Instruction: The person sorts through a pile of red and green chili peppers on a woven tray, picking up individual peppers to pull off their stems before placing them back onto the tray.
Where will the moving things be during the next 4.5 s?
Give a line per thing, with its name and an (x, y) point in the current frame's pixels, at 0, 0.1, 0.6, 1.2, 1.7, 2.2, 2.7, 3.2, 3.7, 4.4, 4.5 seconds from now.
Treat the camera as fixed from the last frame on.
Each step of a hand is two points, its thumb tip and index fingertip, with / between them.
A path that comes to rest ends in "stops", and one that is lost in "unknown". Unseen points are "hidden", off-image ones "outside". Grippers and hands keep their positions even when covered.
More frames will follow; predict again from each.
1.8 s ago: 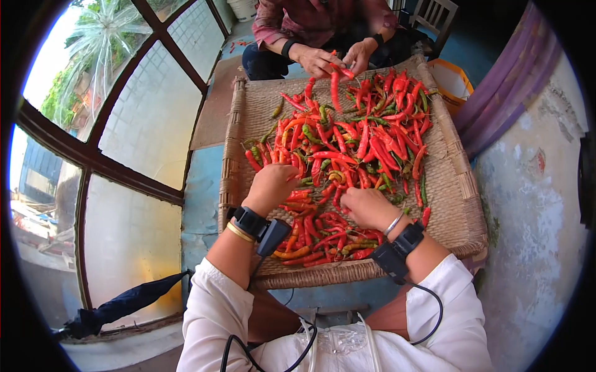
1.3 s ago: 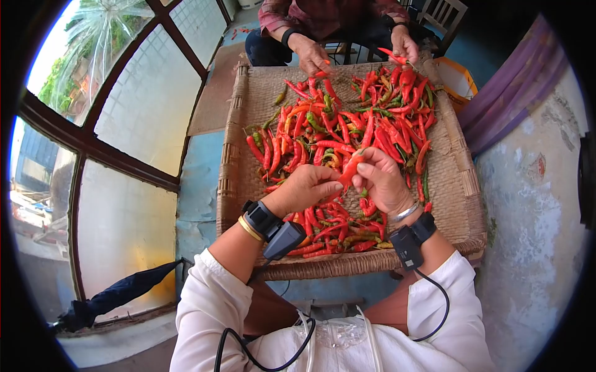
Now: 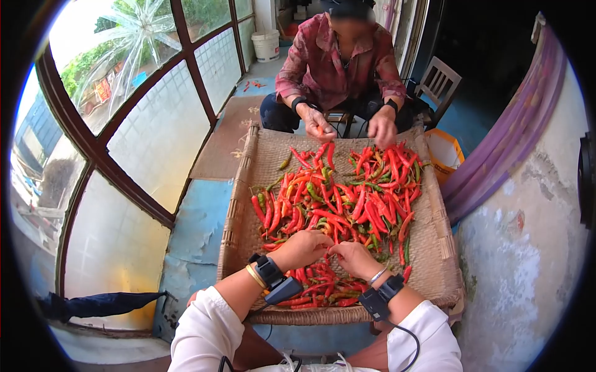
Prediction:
red chili pepper: hidden (322, 244) (338, 232) hidden hidden hidden hidden hidden hidden hidden hidden
left hand: (326, 254)/(331, 245) (328, 247)/(336, 236) (322, 240)/(327, 234) (312, 239)/(315, 231) (324, 242)/(328, 233) (328, 246)/(334, 239) (292, 228)/(290, 223) (319, 244)/(322, 236) (334, 259)/(338, 250) (334, 287)/(333, 284) (331, 304)/(328, 302)
right hand: (338, 258)/(332, 252) (331, 254)/(326, 247) (362, 225)/(351, 226) (363, 233)/(368, 223) (356, 232)/(355, 230) (350, 234)/(346, 233) (350, 244)/(347, 231) (356, 241)/(350, 238) (362, 239)/(356, 242) (389, 225)/(391, 224) (382, 235)/(384, 233)

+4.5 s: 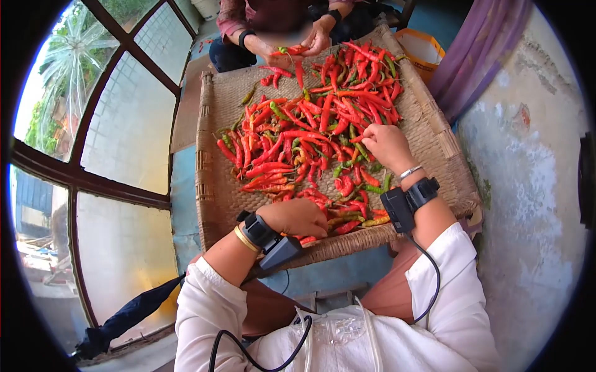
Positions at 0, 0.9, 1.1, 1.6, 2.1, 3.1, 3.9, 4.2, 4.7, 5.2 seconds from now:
plump red chili pepper: hidden hidden (342, 165) (333, 165) (314, 169) hidden hidden hidden hidden hidden
curved green chili pepper: hidden hidden hidden hidden hidden hidden (288, 148) (277, 147) (261, 145) (261, 145)
left hand: (324, 235)/(322, 233) (325, 186)/(327, 169) (325, 179)/(325, 169) (270, 151)/(267, 140) (312, 172)/(317, 155) (306, 176)/(309, 171) (288, 155)/(288, 154) (274, 154)/(270, 144) (306, 205)/(310, 193) (314, 183)/(312, 186)
right hand: (365, 141)/(368, 139) (334, 173)/(337, 170) (342, 149)/(347, 158) (338, 148)/(340, 157) (329, 141)/(326, 149) (334, 181)/(326, 171) (323, 155)/(319, 153) (330, 202)/(314, 191) (333, 193)/(328, 189) (309, 178)/(309, 179)

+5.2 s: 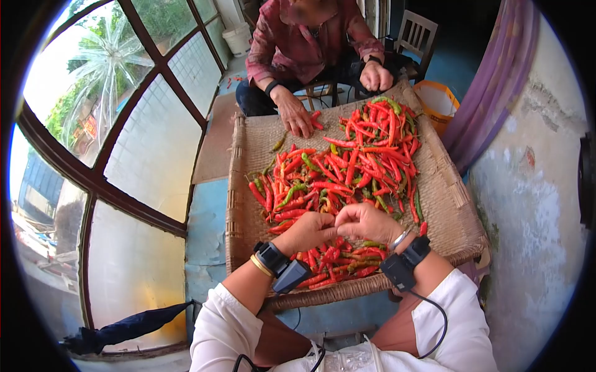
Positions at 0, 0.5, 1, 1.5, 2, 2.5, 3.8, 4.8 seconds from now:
left hand: (341, 231)/(338, 234) (326, 241)/(324, 235) (334, 257)/(336, 249) (334, 226)/(333, 229) (304, 219)/(302, 219) (285, 202)/(277, 189) (318, 211)/(320, 203) (297, 198)/(293, 193)
right hand: (338, 226)/(337, 227) (346, 251)/(335, 235) (348, 250)/(344, 244) (343, 214)/(344, 214) (348, 208)/(344, 204) (368, 167)/(378, 140) (338, 203)/(335, 202) (339, 206)/(334, 209)

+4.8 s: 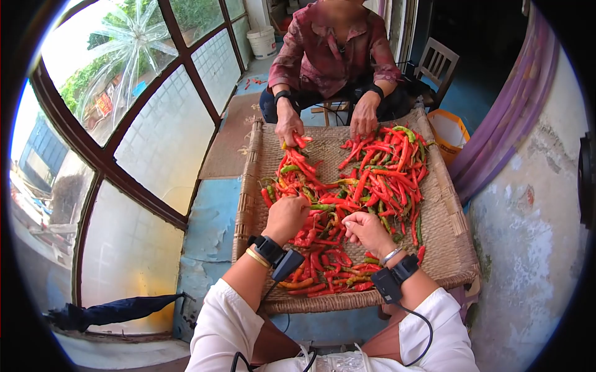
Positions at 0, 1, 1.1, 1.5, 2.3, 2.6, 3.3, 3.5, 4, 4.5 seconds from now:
green chili pepper: hidden (333, 224) (328, 229) (330, 243) (329, 251) (329, 251) (329, 251) hidden hidden hidden
left hand: (308, 210)/(305, 204) (311, 214)/(312, 212) (293, 206)/(291, 204) (307, 221)/(304, 213) (310, 213)/(309, 207) (311, 225)/(312, 220) (328, 222)/(328, 213) (329, 230)/(332, 222) (337, 230)/(334, 227) (296, 217)/(293, 203)
right hand: (347, 223)/(342, 224) (350, 218)/(347, 216) (347, 221)/(344, 220) (338, 237)/(334, 230) (344, 225)/(341, 225) (339, 232)/(336, 232) (336, 240)/(328, 229) (347, 221)/(342, 214) (352, 214)/(348, 217) (353, 220)/(349, 215)

